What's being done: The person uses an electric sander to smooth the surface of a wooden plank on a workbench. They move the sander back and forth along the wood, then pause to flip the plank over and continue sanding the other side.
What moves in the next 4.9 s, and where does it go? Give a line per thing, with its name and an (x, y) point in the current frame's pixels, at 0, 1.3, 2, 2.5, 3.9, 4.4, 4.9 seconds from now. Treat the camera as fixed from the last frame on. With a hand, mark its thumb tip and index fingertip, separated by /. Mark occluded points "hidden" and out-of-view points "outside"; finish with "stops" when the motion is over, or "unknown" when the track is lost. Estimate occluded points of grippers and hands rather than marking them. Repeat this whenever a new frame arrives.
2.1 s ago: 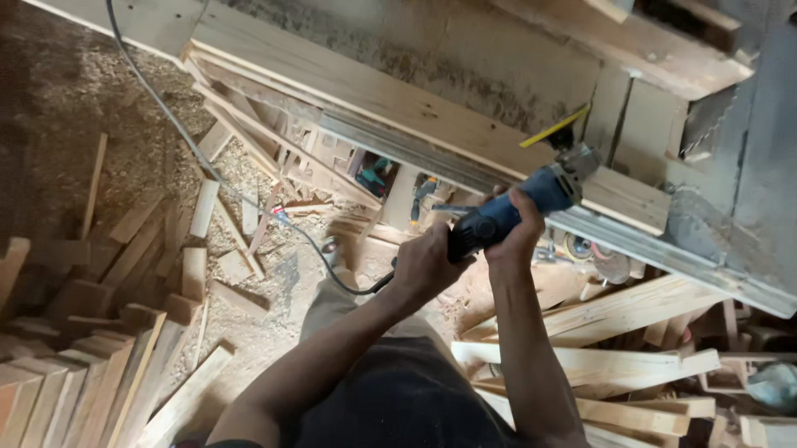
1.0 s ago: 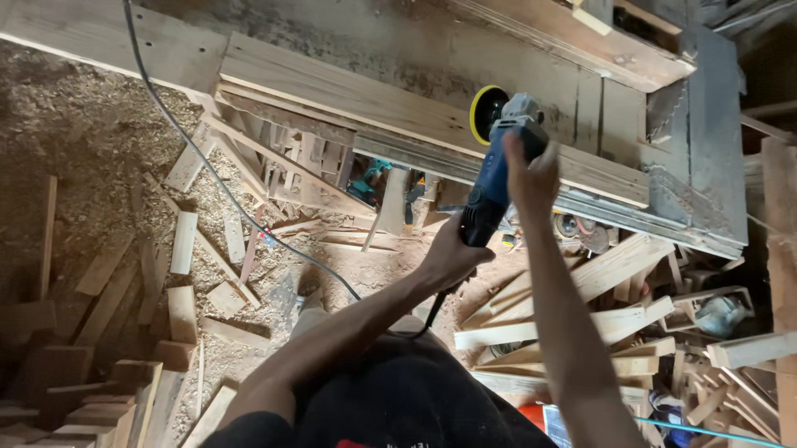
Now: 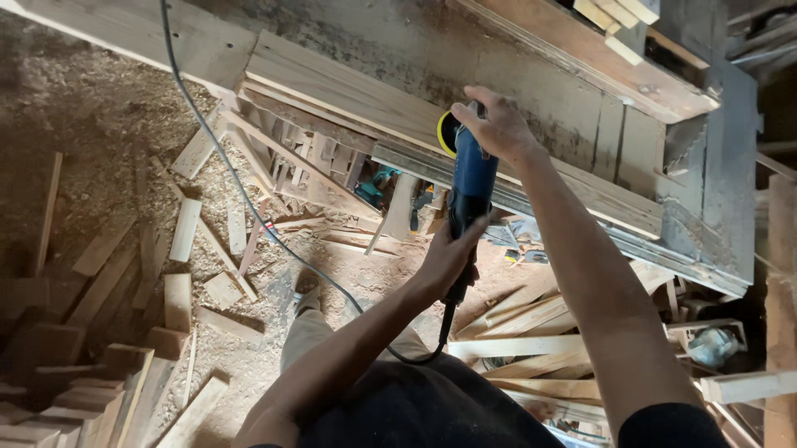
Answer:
blue electric sander with yellow disc: (473, 180) (366, 158) (574, 234) (614, 251) (588, 231) (453, 171) (321, 113)
left hand: (490, 219)/(477, 240) (372, 187)/(374, 214) (587, 267)/(570, 277) (632, 280)/(613, 288) (605, 262)/(588, 274) (464, 203)/(457, 220) (330, 154)/(345, 168)
right hand: (453, 107)/(464, 90) (341, 53)/(361, 31) (586, 154)/(599, 139) (629, 171)/(633, 162) (586, 151)/(586, 134) (437, 76)/(443, 60) (284, 8)/outside

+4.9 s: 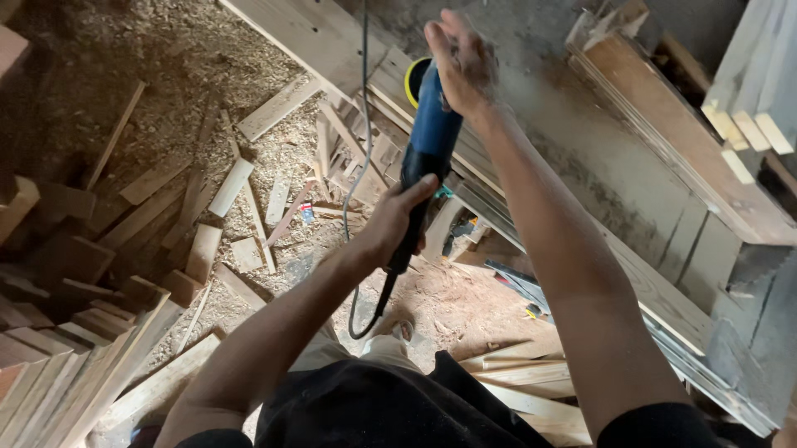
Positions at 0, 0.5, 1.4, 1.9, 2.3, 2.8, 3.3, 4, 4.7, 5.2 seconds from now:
blue electric sander with yellow disc: (431, 139) (421, 139) (607, 305) (650, 337) (678, 358) (702, 373) (693, 377) (550, 258) (414, 148) (399, 147)
left hand: (431, 184)/(435, 198) (423, 173)/(420, 195) (617, 340)/(591, 345) (662, 377)/(634, 377) (695, 396)/(665, 395) (719, 411)/(686, 409) (709, 418)/(675, 415) (560, 298)/(543, 304) (421, 188)/(421, 206) (401, 189)/(401, 200)
right hand: (434, 34)/(443, 10) (423, 27)/(440, 12) (645, 224)/(659, 218) (691, 262)/(700, 260) (724, 289)/(727, 286) (743, 306)/(740, 302) (721, 307)/(726, 291) (557, 167)/(569, 137) (408, 37)/(435, 17) (391, 31)/(430, 16)

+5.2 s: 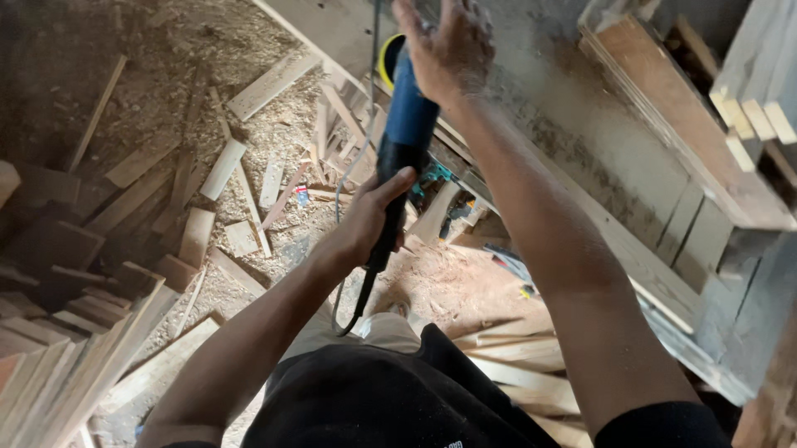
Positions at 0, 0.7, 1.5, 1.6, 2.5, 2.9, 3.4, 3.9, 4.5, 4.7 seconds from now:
blue electric sander with yellow disc: (407, 131) (532, 238) (631, 320) (638, 328) (684, 363) (703, 377) (702, 360) (640, 315) (477, 178) (436, 143)
left hand: (411, 174)/(409, 186) (534, 278)/(517, 285) (643, 360)/(617, 360) (648, 367)/(623, 366) (701, 399)/(669, 396) (721, 413)/(694, 411) (723, 397)/(695, 397) (655, 353)/(625, 353) (475, 218)/(460, 244) (433, 186)/(430, 196)
right hand: (400, 6)/outside (545, 143)/(596, 129) (653, 243)/(701, 238) (664, 252)/(706, 251) (713, 297)/(745, 297) (739, 314)/(750, 310) (731, 299)/(741, 287) (667, 242)/(677, 229) (486, 79)/(512, 57) (447, 31)/(469, 14)

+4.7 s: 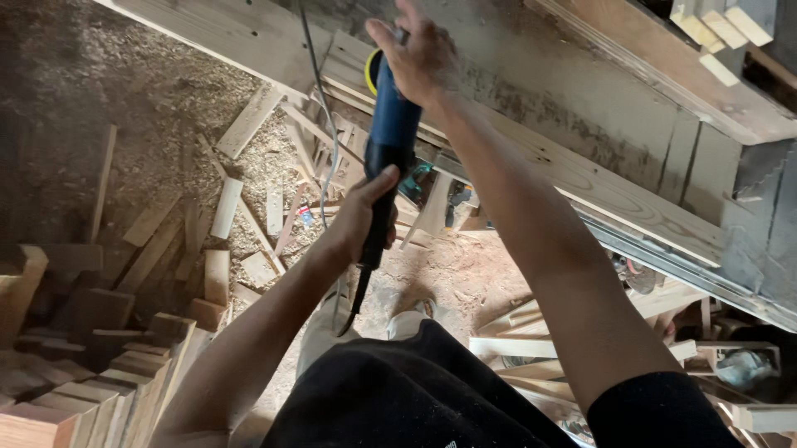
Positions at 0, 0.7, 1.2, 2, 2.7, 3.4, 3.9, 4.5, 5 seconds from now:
blue electric sander with yellow disc: (392, 134) (481, 182) (651, 257) (680, 287) (455, 165) (371, 129) (491, 184) (634, 257) (699, 291)
left hand: (394, 176)/(400, 187) (477, 219)/(468, 238) (664, 291)/(637, 299) (702, 321)/(675, 327) (468, 204)/(461, 212) (376, 167)/(383, 182) (503, 223)/(491, 233) (647, 294)/(626, 300) (719, 326)/(688, 328)
right hand: (374, 24)/(396, 3) (488, 82)/(506, 68) (681, 179)/(690, 171) (695, 207)/(703, 190) (443, 62)/(449, 37) (346, 17)/(356, 31) (494, 85)/(505, 60) (655, 176)/(668, 152) (724, 219)/(739, 200)

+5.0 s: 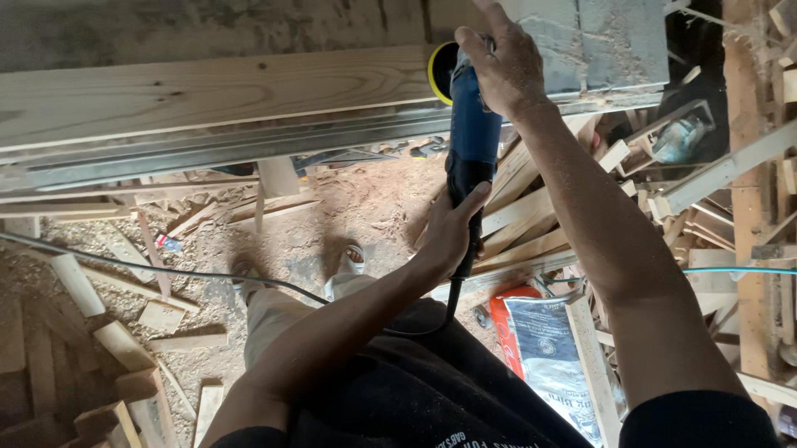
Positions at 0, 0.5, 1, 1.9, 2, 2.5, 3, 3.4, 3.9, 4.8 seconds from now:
blue electric sander with yellow disc: (472, 147) (515, 137) (593, 143) (451, 262) (441, 267) (418, 275) (417, 277) (400, 260) (366, 223) (263, 208)
long pale wooden plank: (193, 90) (193, 90) (193, 90) (206, 90) (210, 92) (217, 84) (222, 101) (234, 97) (199, 96) (105, 103)
grey power cord: (156, 269) (156, 269) (156, 269) (156, 269) (156, 269) (156, 269) (156, 269) (156, 269) (156, 269) outside
left hand: (489, 186)/(480, 196) (532, 177)/(517, 189) (536, 234)/(531, 188) (209, 128)/(189, 62) (216, 131)/(204, 61) (230, 97)/(204, 69) (249, 139)/(211, 73) (285, 118)/(254, 67) (252, 122)/(209, 74) outside
right hand: (461, 35)/outside (515, 22)/(522, 6) (585, 135)/(586, 150) (451, 267)/(450, 236) (439, 274)/(438, 244) (419, 277)/(420, 248) (418, 282)/(418, 249) (406, 266)/(401, 228) (372, 234)/(364, 189) (260, 220)/(263, 178)

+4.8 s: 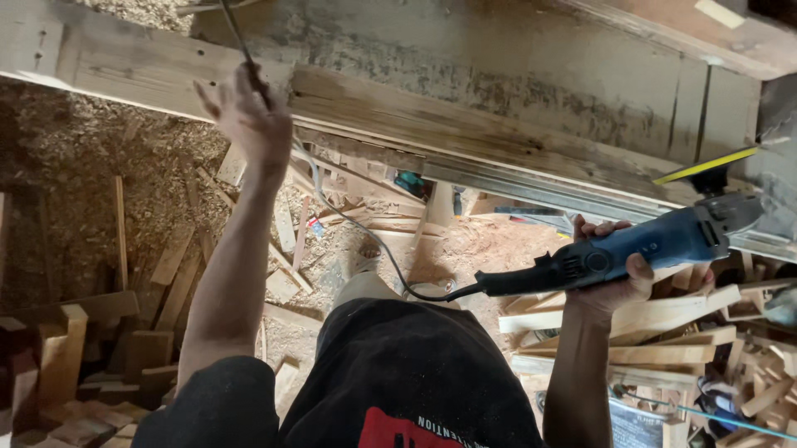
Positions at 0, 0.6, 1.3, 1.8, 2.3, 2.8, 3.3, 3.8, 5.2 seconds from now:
blue electric sander with yellow disc: (623, 251) (585, 216) (584, 191) (570, 201) (530, 201) (500, 191) (420, 175) (325, 147) (477, 193)
grey power cord: (280, 122) (258, 205) stops
left hand: (260, 79)/(264, 70) (469, 217)/(421, 164) (549, 266)/(520, 248) (540, 249)/(538, 265) (537, 279)/(521, 253) (517, 263)/(505, 241) (438, 216)/(436, 223) (333, 190)/(356, 195) (493, 235)/(479, 247)
right hand: (631, 260)/(620, 230) (579, 213)/(562, 202) (559, 190)/(561, 190) (548, 193)/(549, 191) (548, 128)/(591, 121) (482, 100)/(493, 85) (387, 76)/(399, 46) (272, 41)/(289, 12) (463, 88)/(483, 63)

